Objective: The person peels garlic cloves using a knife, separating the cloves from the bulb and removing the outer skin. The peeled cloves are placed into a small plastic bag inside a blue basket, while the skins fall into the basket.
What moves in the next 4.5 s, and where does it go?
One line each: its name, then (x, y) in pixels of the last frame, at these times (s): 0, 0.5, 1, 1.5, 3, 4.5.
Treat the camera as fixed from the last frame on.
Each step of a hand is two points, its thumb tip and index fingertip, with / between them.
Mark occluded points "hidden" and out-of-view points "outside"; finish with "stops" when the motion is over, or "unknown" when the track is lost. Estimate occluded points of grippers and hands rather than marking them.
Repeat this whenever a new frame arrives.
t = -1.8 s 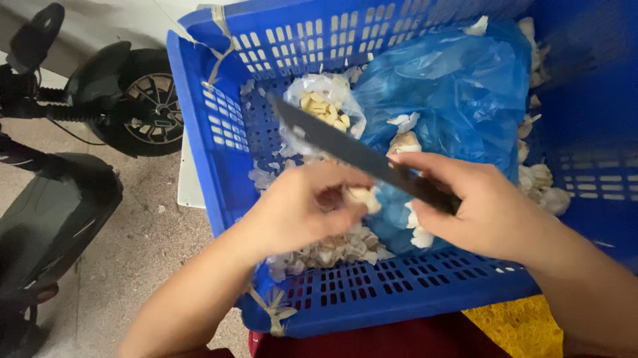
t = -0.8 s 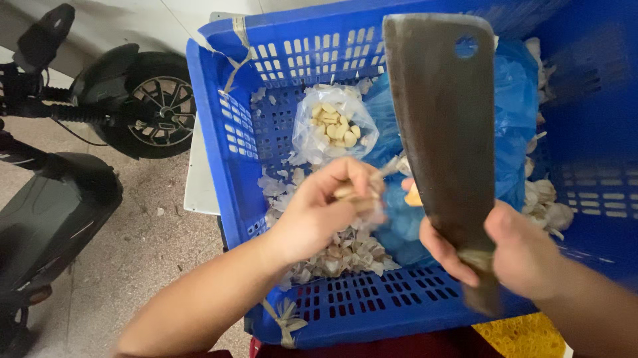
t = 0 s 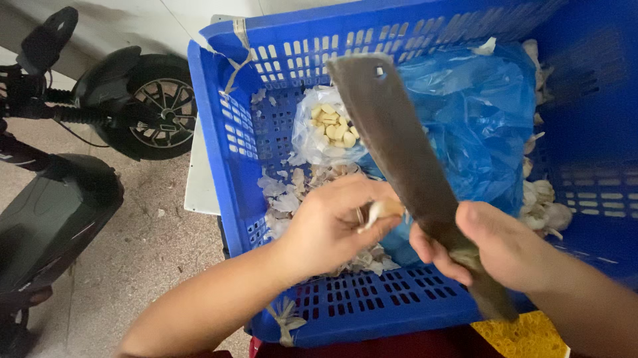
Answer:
dark metal cleaver: (414, 174) (382, 172) (352, 225) (354, 220) (365, 203) (368, 218)
garlic clove: (386, 209) (377, 198) (386, 193) (400, 193) (385, 186) (387, 197)
left hand: (390, 224)/(396, 204) (367, 201)/(380, 170) (362, 218)/(390, 185) (387, 220)/(391, 196) (381, 211)/(389, 179) (380, 212)/(386, 185)
right hand: (463, 199)/(418, 244) (431, 236)/(413, 173) (395, 268)/(398, 175) (406, 268)/(409, 197) (421, 251)/(406, 179) (428, 265)/(408, 187)

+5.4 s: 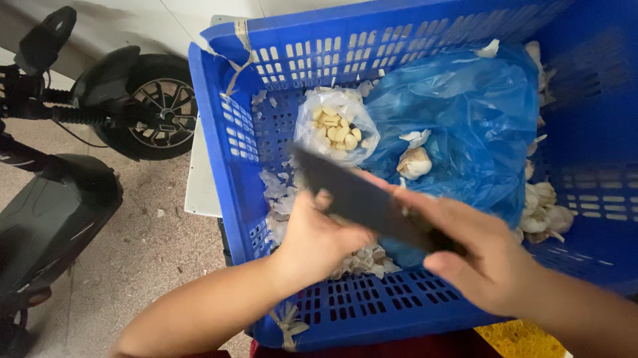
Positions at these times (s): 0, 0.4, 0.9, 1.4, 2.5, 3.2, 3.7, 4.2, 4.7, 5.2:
dark metal cleaver: (374, 205) (374, 225) (368, 238) (413, 175) (419, 173) (380, 203) (432, 193) (364, 223) (360, 211) (429, 181)
partial garlic bulb: hidden hidden hidden hidden (324, 176) (385, 188) (390, 205) (392, 206) (390, 199) (356, 204)
left hand: (384, 234)/(385, 189) (373, 215)/(376, 181) (365, 203)/(377, 182) (367, 198)/(383, 174) (318, 161)/(315, 128) (377, 213)/(384, 172) (379, 233)/(397, 187) (382, 229)/(382, 198) (388, 231)/(380, 189) (380, 218)/(379, 164)
right hand: (430, 252)/(415, 186) (433, 269)/(418, 185) (424, 279)/(411, 193) (464, 247)/(408, 223) (463, 231)/(432, 174) (435, 250)/(412, 181) (462, 226)/(432, 174) (427, 268)/(405, 190) (424, 263)/(409, 188) (489, 192)/(429, 242)

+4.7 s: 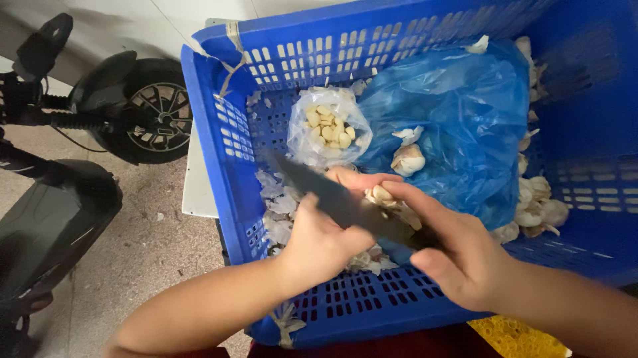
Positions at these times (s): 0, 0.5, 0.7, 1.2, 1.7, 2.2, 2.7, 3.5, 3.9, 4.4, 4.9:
dark metal cleaver: (354, 209) (422, 179) (442, 153) (368, 207) (356, 225) (346, 212) (350, 229) (346, 230) (406, 187) (380, 193) (365, 216)
partial garlic bulb: (383, 197) (350, 202) (345, 212) hidden hidden hidden hidden hidden hidden hidden hidden
garlic clove: hidden (393, 209) (392, 197) (384, 195) (381, 198) (380, 201) (378, 205) (383, 204) (386, 207) (388, 198) hidden
left hand: (381, 228)/(373, 187) (373, 215)/(372, 162) (378, 212)/(386, 187) (371, 221)/(375, 191) (374, 223)/(371, 192) (378, 236)/(368, 206) (367, 227)/(373, 201) (368, 232)/(367, 211) (357, 197)/(357, 193) (370, 200)/(372, 195) (361, 207)/(365, 191)
right hand: (417, 259)/(403, 186) (481, 188)/(423, 239) (484, 192)/(406, 187) (432, 252)/(411, 187) (412, 265)/(402, 189) (403, 254)/(396, 186) (412, 269)/(396, 189) (406, 269)/(395, 188) (464, 204)/(437, 259) (442, 250)/(403, 191) (426, 265)/(403, 192)

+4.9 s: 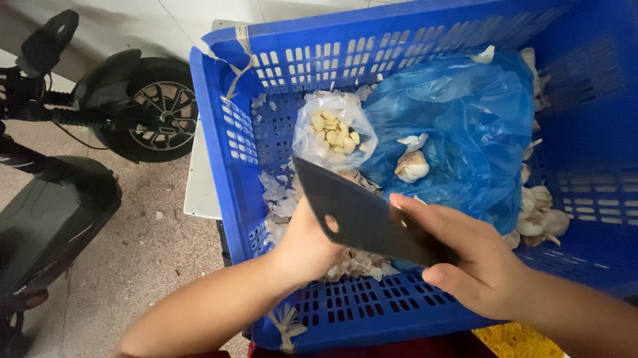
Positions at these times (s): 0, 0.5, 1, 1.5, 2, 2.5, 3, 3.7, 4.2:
dark metal cleaver: (369, 221) (376, 202) (370, 200) (365, 205) (364, 210) (412, 187) (417, 177) (382, 170) (445, 155)
partial garlic bulb: hidden hidden (343, 208) (342, 217) (339, 220) (343, 228) hidden hidden hidden
garlic clove: hidden hidden hidden hidden hidden (388, 213) (383, 194) (384, 191) (352, 157)
left hand: (365, 212)/(369, 195) (377, 212)/(386, 187) (367, 211)/(377, 192) (372, 225)/(378, 210) (373, 226)/(375, 210) (378, 229)/(375, 222) (358, 196)/(370, 186) (377, 202)/(383, 190) (341, 157)/(358, 155)
right hand: (431, 271)/(407, 197) (430, 265)/(401, 194) (426, 254)/(401, 199) (421, 256)/(398, 197) (414, 258)/(390, 194) (464, 208)/(431, 258) (464, 221)/(423, 242) (439, 226)/(402, 205) (479, 208)/(434, 206)

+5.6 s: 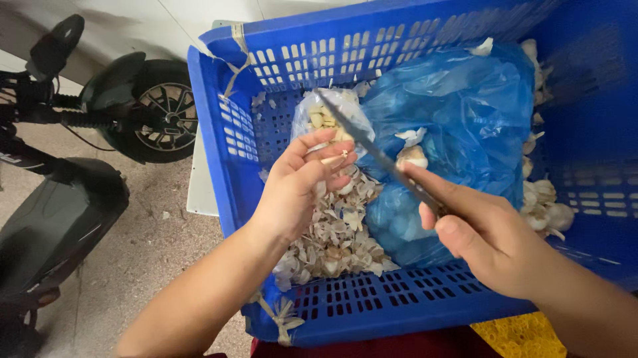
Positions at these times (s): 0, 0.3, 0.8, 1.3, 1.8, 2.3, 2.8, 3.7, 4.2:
dark metal cleaver: (387, 162) (365, 187) (354, 206) (344, 233) (395, 176) (385, 197) (417, 162) (439, 156) (408, 169)
partial garlic bulb: hidden (335, 208) hidden hidden hidden (339, 224) hidden hidden hidden
garlic clove: hidden (367, 165) (387, 190) (384, 197) (380, 206) (369, 179) hidden hidden (394, 205)
left hand: (328, 164)/(333, 135) (350, 174)/(364, 156) (365, 221)/(379, 194) (366, 244)/(376, 227) (374, 215)/(375, 197) (352, 184)/(370, 170) (380, 203)/(385, 189) (346, 250)/(352, 243) (393, 217)/(392, 199)
right hand: (441, 221)/(415, 170) (418, 235)/(406, 169) (405, 254)/(398, 178) (403, 274)/(392, 202) (455, 229)/(406, 206) (449, 244)/(406, 189) (460, 223)/(419, 181) (455, 214)/(425, 176) (463, 227)/(411, 220)

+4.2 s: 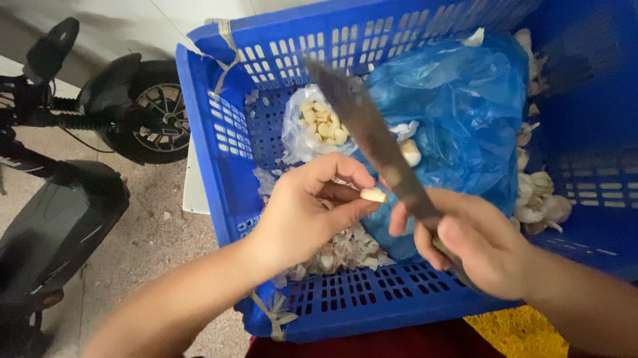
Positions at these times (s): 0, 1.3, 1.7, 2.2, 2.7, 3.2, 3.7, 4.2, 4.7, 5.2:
dark metal cleaver: (387, 159) (374, 153) (394, 159) (343, 195) (388, 198) (396, 137) (365, 151) (346, 164) (380, 154) (429, 130)
garlic clove: (373, 195) (363, 185) (356, 185) (353, 182) (350, 179) (349, 173) (369, 176) (362, 191) (372, 179) (338, 143)
left hand: (372, 206)/(370, 189) (365, 196)/(362, 162) (361, 195)/(354, 174) (355, 201)/(361, 179) (351, 189)/(349, 171) (347, 189)/(344, 166) (360, 192)/(358, 173) (363, 203)/(361, 182) (361, 194)/(373, 165) (327, 147)/(338, 133)
right hand: (439, 215)/(392, 210) (425, 215)/(383, 190) (438, 209)/(391, 188) (403, 249)/(380, 183) (420, 238)/(390, 170) (436, 211)/(402, 160) (412, 225)/(380, 174) (398, 231)/(382, 172) (429, 218)/(389, 178) (470, 169)/(411, 203)

